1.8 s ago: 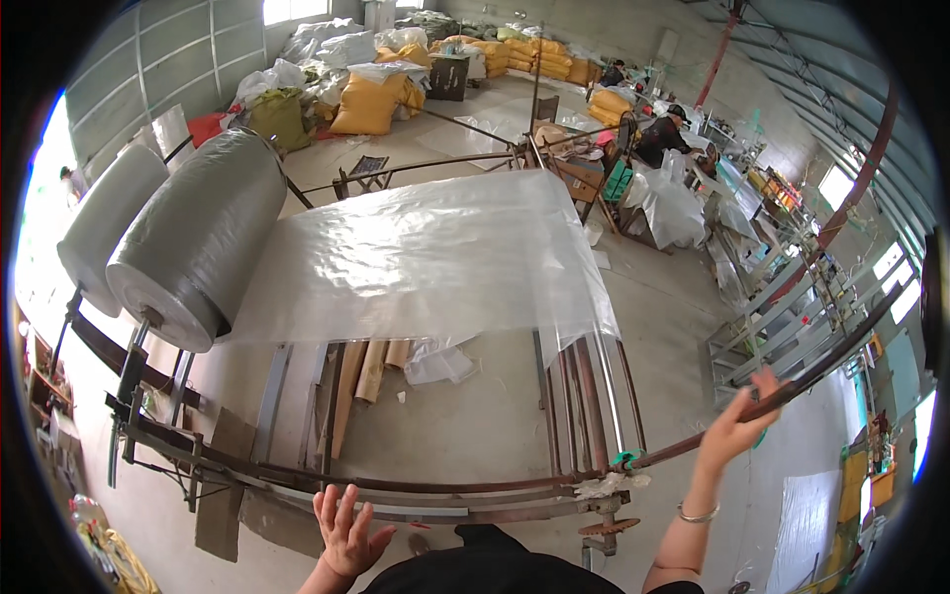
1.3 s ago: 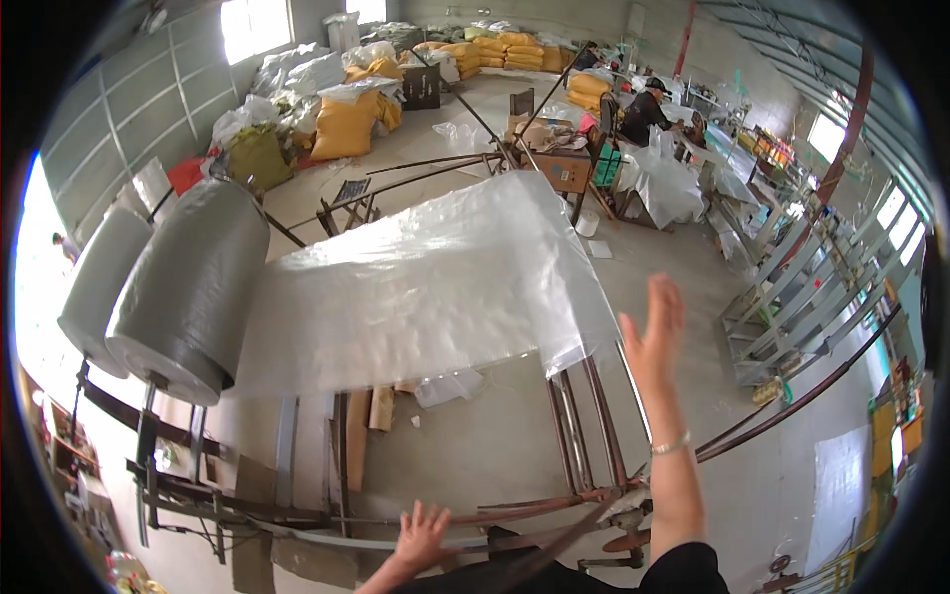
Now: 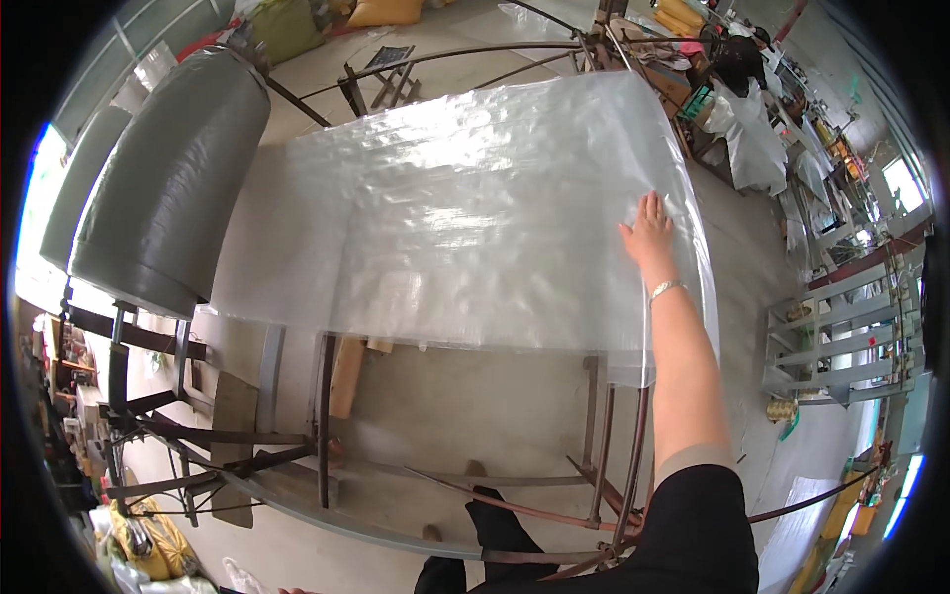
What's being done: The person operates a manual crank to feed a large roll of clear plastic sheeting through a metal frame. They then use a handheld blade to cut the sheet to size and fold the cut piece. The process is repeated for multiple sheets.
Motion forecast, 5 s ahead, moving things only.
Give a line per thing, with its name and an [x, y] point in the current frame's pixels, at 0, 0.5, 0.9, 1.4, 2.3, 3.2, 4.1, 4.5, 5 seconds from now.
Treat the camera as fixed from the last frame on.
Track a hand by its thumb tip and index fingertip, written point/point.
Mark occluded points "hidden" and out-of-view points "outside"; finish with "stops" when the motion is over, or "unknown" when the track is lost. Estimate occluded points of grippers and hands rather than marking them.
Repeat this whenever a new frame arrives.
metal crank handle: hidden hidden hidden [563, 587] [532, 582] outside [560, 577] outside outside
rusty spoked winding reel: [626, 445] [636, 480] outside outside [650, 531] [671, 553] [615, 443] [648, 520] [672, 533]
clear plastic sheet: [460, 230] [455, 229] [504, 244] [504, 244] [504, 244] [565, 318] [554, 229] [506, 245] [579, 289]
left hand: [276, 586]/outside outside outside unknown
right hand: [623, 225]/[645, 196] [589, 240]/[620, 214] [575, 552]/[614, 538] outside outside outside outside/[563, 591] outside outside

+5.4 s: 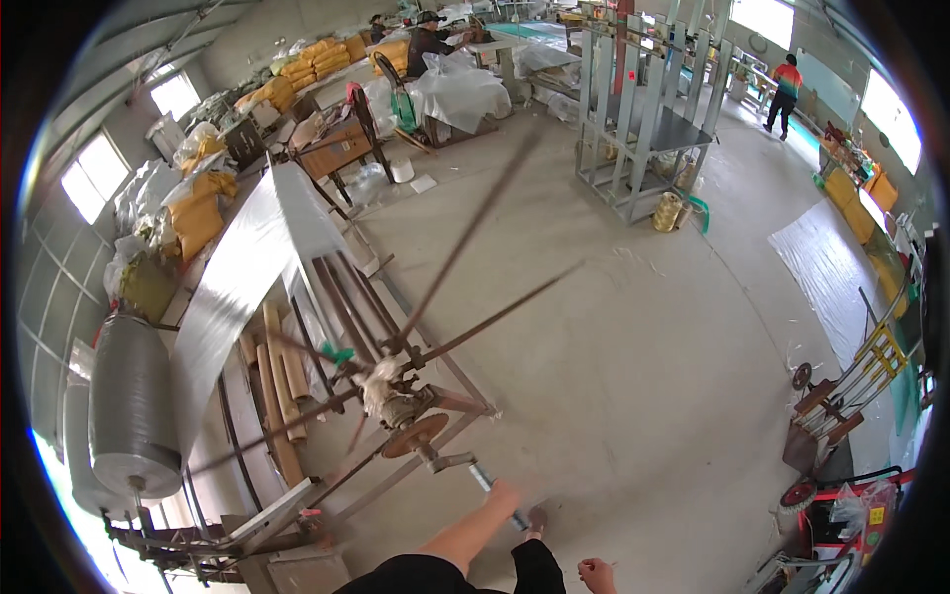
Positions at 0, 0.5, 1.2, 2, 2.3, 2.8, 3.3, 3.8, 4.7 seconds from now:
metal crank handle: [499, 496] [410, 552] [507, 472] [493, 473] [550, 432] [417, 531] [542, 452] [536, 452] [528, 451]
rusty spoked winding reel: [364, 349] [355, 372] [364, 342] [344, 365] [369, 347] [367, 336] [372, 364] [357, 326] [381, 337]
clear plastic sheet: [237, 275] [150, 360] [216, 286] [136, 334] [201, 290] [168, 332] [207, 297] [241, 252] [284, 235]
left hand: [504, 511]/[513, 500] [431, 573]/[437, 566] outside [396, 581]/[398, 570] [401, 579]/[399, 568] [372, 584]/[372, 561] [528, 452]/[563, 429] [456, 499]/[456, 493] [528, 456]/[541, 445]
right hand: [580, 565]/[584, 563] [453, 570]/[469, 548] [510, 491]/[527, 485] [519, 510]/[530, 496] [566, 459]/[572, 446] [420, 564]/[441, 551] [626, 528]/[624, 524] outside outside

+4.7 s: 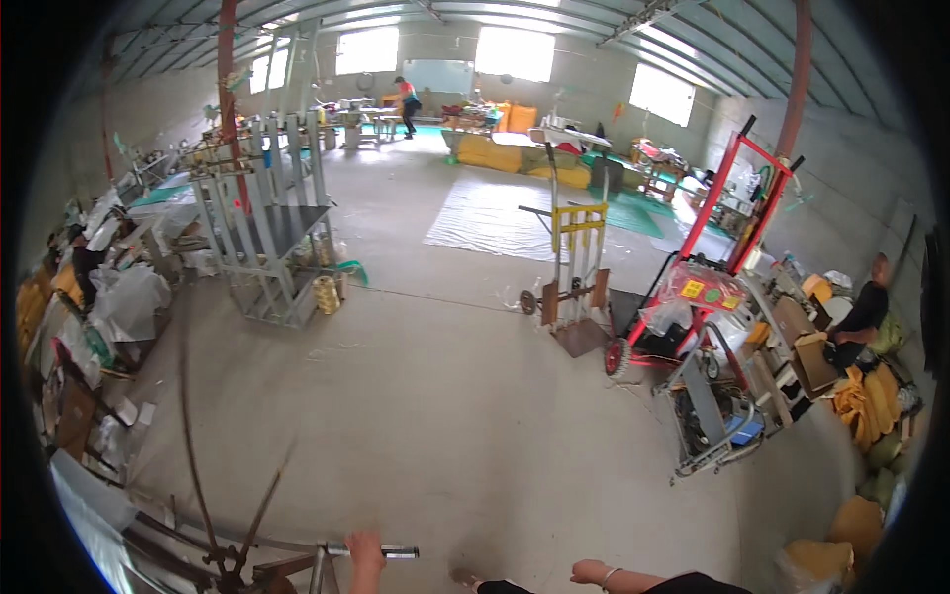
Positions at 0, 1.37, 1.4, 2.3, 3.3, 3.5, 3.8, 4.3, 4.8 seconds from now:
metal crank handle: [374, 551] outside outside [364, 540] [360, 533] [378, 556] outside [350, 582] outside
rusty spoked winding reel: [208, 561] [209, 579] [208, 578] [208, 582] [210, 576] stops
left hand: [378, 554]/[376, 539] outside outside outside [359, 548]/[350, 517] [376, 567]/[369, 549] outside [348, 576]/[347, 576] outside
right hand: [569, 580]/[577, 577] outside outside [392, 546]/[387, 535] [562, 550]/[567, 558] [582, 592]/outside [547, 583]/[553, 578] outside/[529, 593] [527, 576]/[532, 569]

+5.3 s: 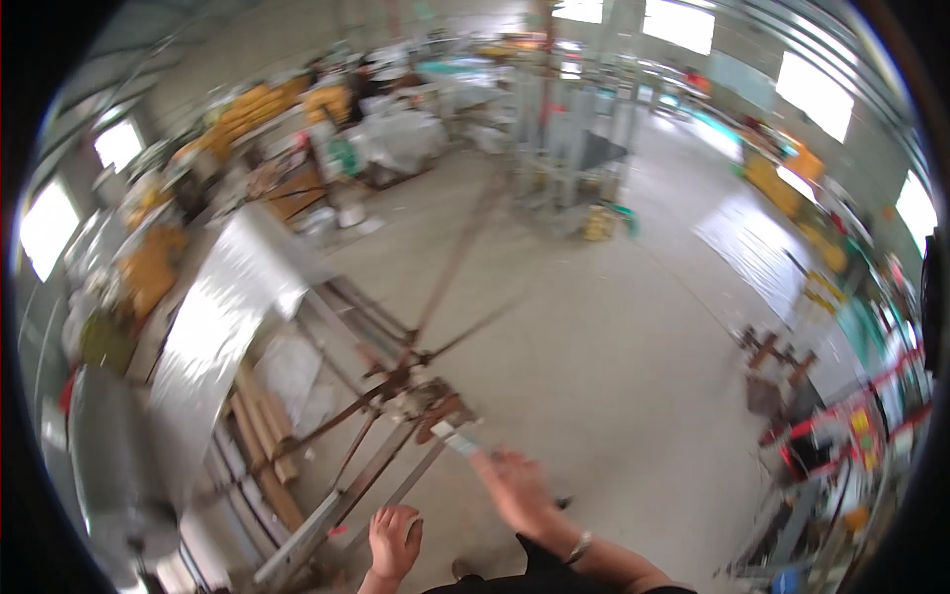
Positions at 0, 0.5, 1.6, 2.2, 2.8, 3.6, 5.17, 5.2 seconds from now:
metal crank handle: [490, 462] [507, 457] [518, 450] [490, 492] [491, 493] [544, 415] [440, 525] [436, 529]
rusty spoked winding reel: [378, 359] [367, 364] [368, 364] [365, 370] [358, 371] [374, 368] [373, 358] [371, 358]
clear plastic sheet: [215, 319] [213, 333] [220, 327] [198, 348] [234, 317] [244, 316] [225, 320] [221, 324]
left hand: [419, 526]/[417, 514] outside outside [474, 501]/[492, 473] [490, 496]/[491, 490] [549, 412]/[556, 404] outside outside
right hand: [492, 483]/[487, 455] [514, 473]/[525, 459] [531, 465]/[538, 454] [534, 509]/[527, 493] [606, 575]/[613, 569] [603, 527]/[610, 518] [453, 548]/[464, 535] [446, 556]/[457, 543]

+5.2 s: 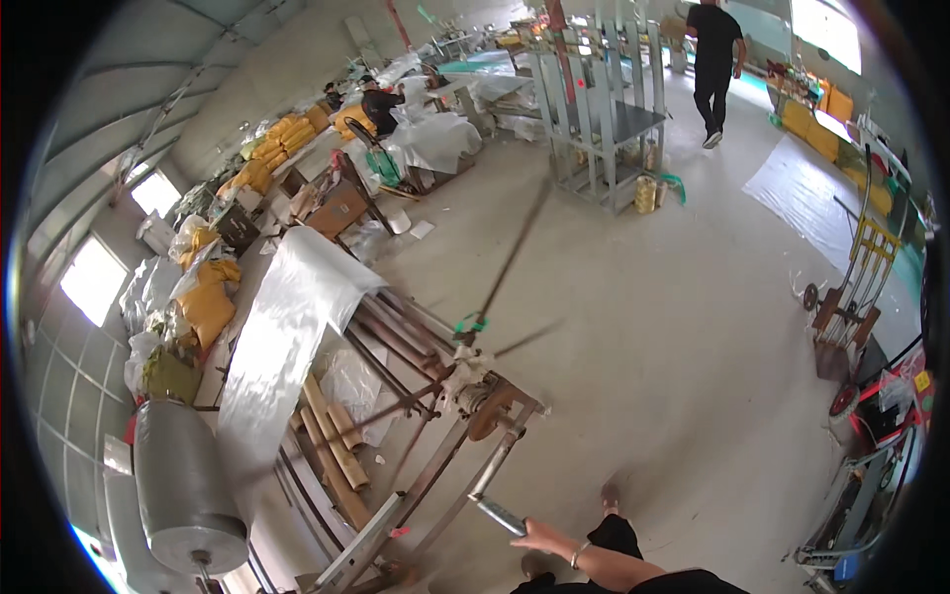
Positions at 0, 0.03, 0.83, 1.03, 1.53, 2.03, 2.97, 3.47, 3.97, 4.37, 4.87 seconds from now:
metal crank handle: [505, 518] [498, 524] [582, 436] [535, 502] [578, 432] [573, 467] [607, 412] [503, 534] [615, 385] [528, 496] [553, 434]
clear plastic sheet: [279, 334] [273, 339] [273, 340] [261, 345] [253, 352] [286, 340] [292, 332] [260, 354] [265, 337] [261, 348] [242, 358]
left hand: outside outside outside outside [563, 443]/[574, 408] [571, 477]/[577, 462] [609, 420]/[616, 407] [524, 549]/[530, 539] [464, 588]/[470, 581] outside [556, 457]/[567, 426]
right hand: [517, 541]/[529, 527] [508, 550]/[521, 536] [599, 456]/[607, 442] [548, 529]/[561, 511] [676, 463]/[676, 458] [676, 542]/[681, 533] [689, 528]/[697, 521] [591, 517]/[594, 497] [600, 399]/[602, 364] [538, 516]/[548, 495] [577, 470]/[584, 441]

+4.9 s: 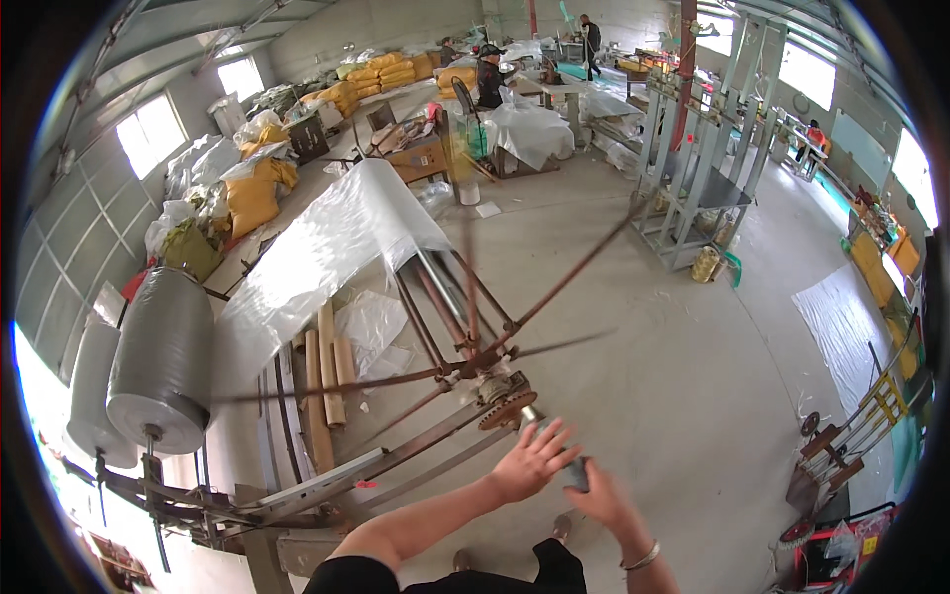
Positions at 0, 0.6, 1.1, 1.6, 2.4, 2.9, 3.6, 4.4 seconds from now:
metal crank handle: [561, 450] [520, 493] [543, 474] [585, 461] [595, 454] [555, 484] [552, 475] [552, 475]
clear plastic sheet: [304, 267] [313, 253] [323, 261] [344, 255] [330, 253] [337, 265] [308, 271] [308, 271]
left hand: [552, 472]/[575, 448] [429, 561]/[444, 551] [536, 499]/[570, 476] [582, 518]/[601, 493] [587, 465]/[615, 450] [547, 507]/[563, 493] [399, 505]/[380, 474] [389, 294]/[361, 298]
right hand: [567, 490]/[582, 467] [515, 516]/[532, 504] [541, 522]/[558, 502] [578, 490]/[593, 484] [639, 536]/[632, 536] outside [592, 584]/[591, 586] [630, 582]/[628, 587]

